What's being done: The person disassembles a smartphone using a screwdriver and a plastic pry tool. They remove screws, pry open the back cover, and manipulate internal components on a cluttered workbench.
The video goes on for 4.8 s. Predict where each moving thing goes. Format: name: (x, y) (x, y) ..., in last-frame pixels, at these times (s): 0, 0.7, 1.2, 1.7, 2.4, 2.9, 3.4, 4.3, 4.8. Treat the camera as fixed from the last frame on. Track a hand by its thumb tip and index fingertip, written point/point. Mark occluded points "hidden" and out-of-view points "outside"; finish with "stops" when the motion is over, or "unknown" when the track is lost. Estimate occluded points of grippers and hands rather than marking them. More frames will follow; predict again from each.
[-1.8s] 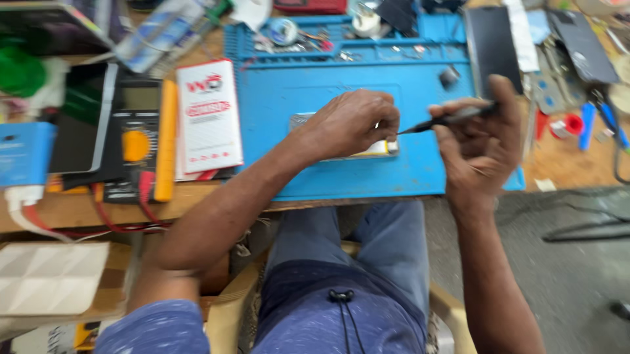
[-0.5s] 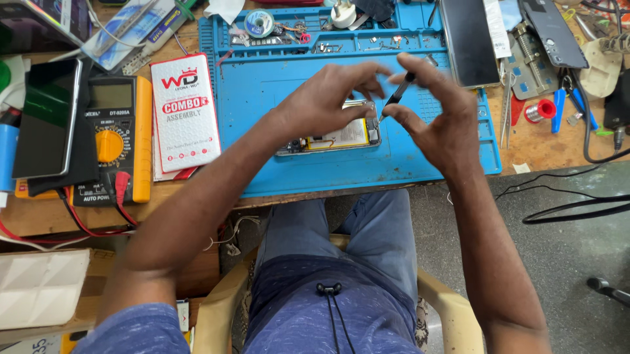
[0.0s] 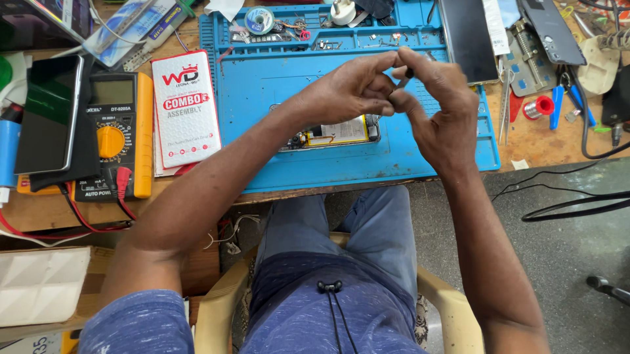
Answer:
black and silver precision screwdriver: (400, 87) (407, 94) (404, 90) (410, 92) (453, 90) (457, 101) (457, 103) stops
left hand: (404, 114)/(424, 63) (394, 111)/(411, 77) (396, 114)/(415, 76) (373, 112)/(378, 111) (375, 115)/(381, 111) (374, 128)/(376, 106) (379, 113)/(376, 104) (377, 119)/(381, 106) (375, 108)/(364, 98)
right hand: (394, 93)/(406, 56) (400, 96)/(410, 56) (399, 95)/(416, 56) (400, 105)/(431, 53) (442, 104)/(516, 56) (446, 109)/(518, 70) (444, 112)/(515, 73) (443, 116)/(511, 74) (446, 119)/(513, 77)

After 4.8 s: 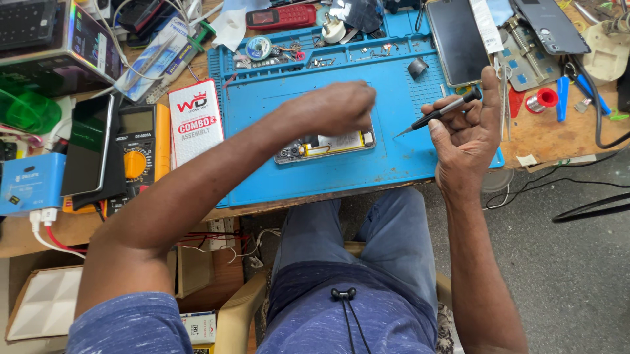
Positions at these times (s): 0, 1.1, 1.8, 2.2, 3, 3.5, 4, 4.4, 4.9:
black and silver precision screwdriver: (439, 113) (380, 88) (371, 86) (365, 85) (376, 91) (376, 92) (376, 91) (389, 87) (431, 93)
left hand: (366, 122)/(356, 114) (346, 136)/(342, 113) (361, 104)/(366, 45) (371, 107)/(378, 57) (368, 121)/(369, 81) (368, 114)/(370, 76) (354, 107)/(359, 105) (352, 123)/(358, 122) (363, 123)/(361, 116)
right hand: (431, 125)/(487, 80) (371, 98)/(389, 50) (362, 91)/(364, 52) (366, 89)/(360, 57) (359, 94)/(369, 59) (364, 101)/(370, 64) (364, 116)/(387, 57) (383, 104)/(418, 49) (413, 107)/(481, 61)

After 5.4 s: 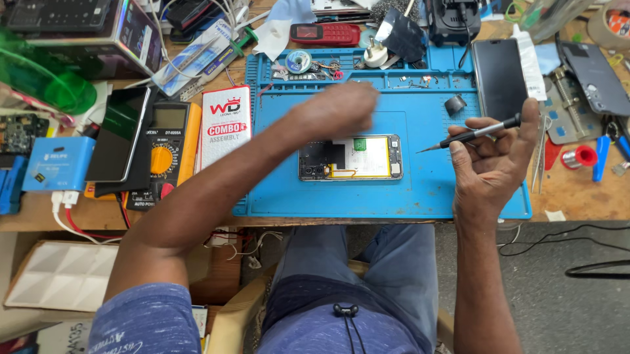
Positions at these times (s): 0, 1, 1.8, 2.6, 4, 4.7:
black and silver precision screwdriver: (471, 136) (426, 112) (422, 104) (420, 104) (423, 108) (441, 109)
left hand: (365, 118)/(361, 113) (380, 153)/(383, 134) (418, 117)/(428, 80) (421, 127)/(422, 87) (406, 122)/(417, 100) (395, 132)/(396, 131)
right hand: (453, 144)/(534, 110) (411, 121)/(450, 83) (413, 107)/(421, 75) (416, 103)/(428, 71) (417, 114)/(440, 72) (437, 118)/(479, 76)

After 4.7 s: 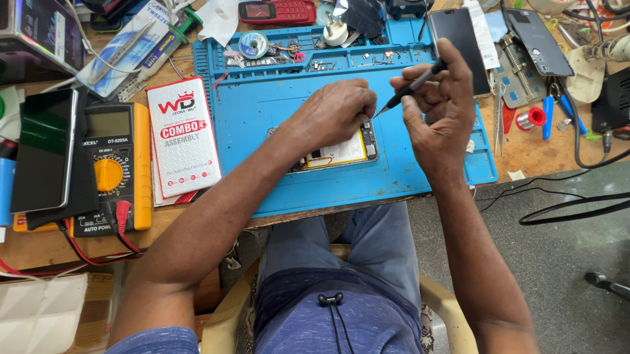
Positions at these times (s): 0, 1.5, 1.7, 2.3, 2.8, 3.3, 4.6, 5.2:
black and silver precision screwdriver: (409, 89) (449, 113) (448, 114) (441, 113) (425, 98) (423, 99) (383, 79) (375, 92)
left hand: (364, 117)/(365, 116) (368, 116)/(367, 108) (368, 115)/(367, 106) (372, 114)/(369, 108) (346, 92)/(340, 90) (319, 87)/(314, 87) (385, 105)/(382, 65) (370, 89)/(384, 58)
right hand: (406, 99)/(445, 52) (439, 121)/(497, 84) (438, 122)/(497, 83) (433, 122)/(487, 79) (418, 108)/(472, 65) (418, 106)/(468, 64) (377, 86)/(389, 49) (370, 91)/(379, 62)

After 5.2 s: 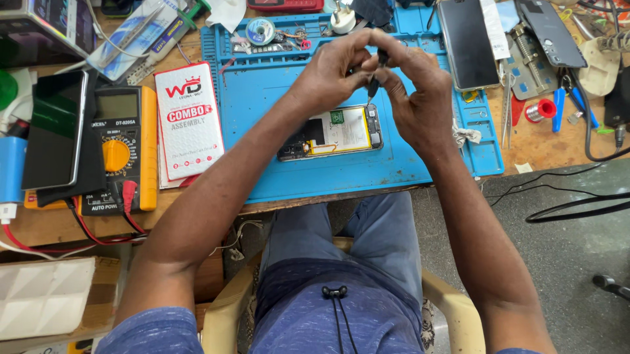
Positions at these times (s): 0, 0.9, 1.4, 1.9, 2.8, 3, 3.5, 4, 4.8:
black and silver precision screwdriver: (377, 75) (391, 67) (391, 68) (393, 76) (452, 90) (459, 106) stops
left hand: (373, 73)/(387, 41) (384, 96)/(388, 53) (386, 86)/(392, 44) (370, 95)/(385, 64) (368, 97)/(367, 96) (367, 101)/(365, 93) (374, 89)/(372, 86) (376, 91)/(369, 88) (378, 98)/(378, 91)
right hand: (371, 73)/(380, 42) (378, 76)/(389, 27) (374, 85)/(396, 24) (381, 84)/(410, 23) (438, 98)/(518, 58) (443, 114)/(522, 79) (444, 113)/(519, 75) (441, 115)/(513, 74) (445, 114)/(515, 72)

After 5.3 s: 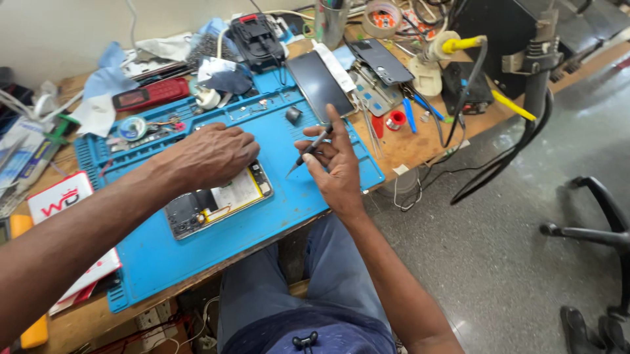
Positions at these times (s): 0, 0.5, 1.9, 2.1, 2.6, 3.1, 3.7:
black and silver precision screwdriver: (311, 148) (307, 152) (297, 146) (296, 156) (294, 145) stops
opened smartphone with exposed battery: (219, 200) (219, 200) (219, 200) (219, 200) (221, 198) (222, 206) (244, 201)
left hand: (246, 163)/(239, 160) (249, 161)/(240, 156) (180, 152)/(176, 153) (189, 163)/(181, 156) (190, 244)/(174, 184) (172, 242)/(154, 235) (196, 221)/(185, 216)
right hand: (306, 160)/(331, 107) (307, 158)/(330, 107) (294, 152)/(317, 105) (291, 150)/(300, 98) (253, 190)/(234, 155) (256, 196)/(250, 182) (327, 74)/(324, 67)

